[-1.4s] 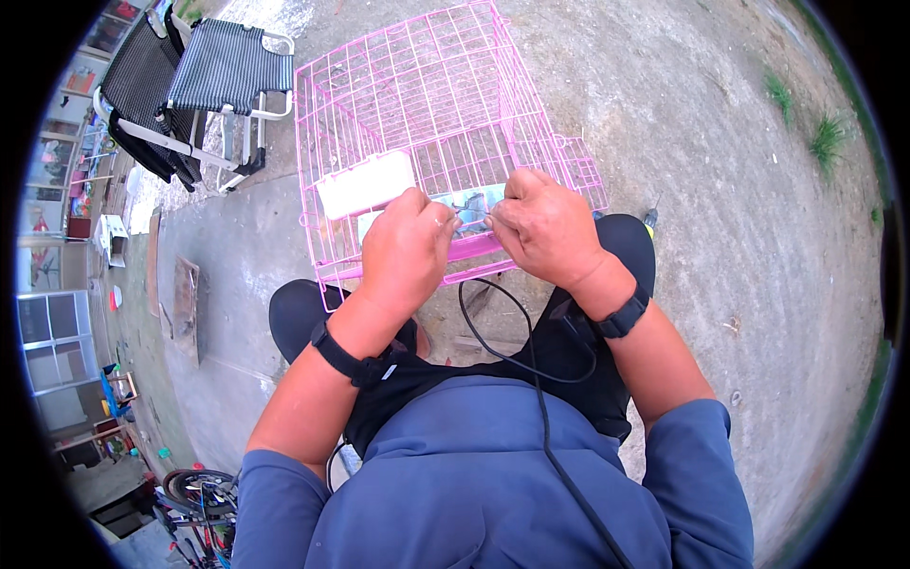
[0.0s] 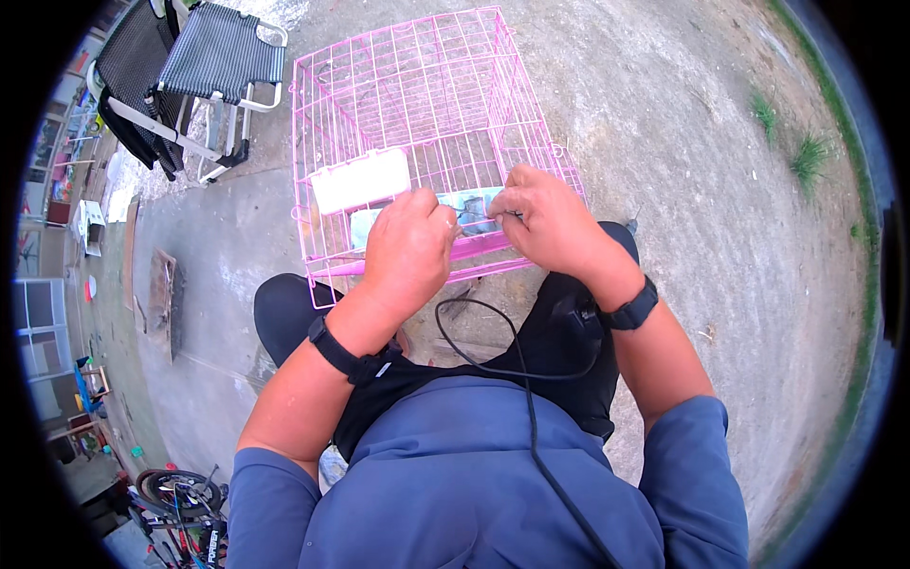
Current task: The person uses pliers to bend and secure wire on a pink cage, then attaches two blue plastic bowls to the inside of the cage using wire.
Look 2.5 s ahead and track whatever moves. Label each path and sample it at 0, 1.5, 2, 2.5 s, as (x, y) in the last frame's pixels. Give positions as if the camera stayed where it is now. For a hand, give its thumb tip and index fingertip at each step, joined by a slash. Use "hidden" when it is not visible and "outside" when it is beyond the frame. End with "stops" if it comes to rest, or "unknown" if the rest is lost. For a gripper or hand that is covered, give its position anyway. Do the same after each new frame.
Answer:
left hand: (452, 230)/(444, 228) (445, 226)/(443, 213) (445, 226)/(444, 221) (393, 196)/(388, 182)
right hand: (508, 216)/(496, 212) (484, 212)/(475, 202) (480, 225)/(467, 206) (510, 194)/(503, 152)

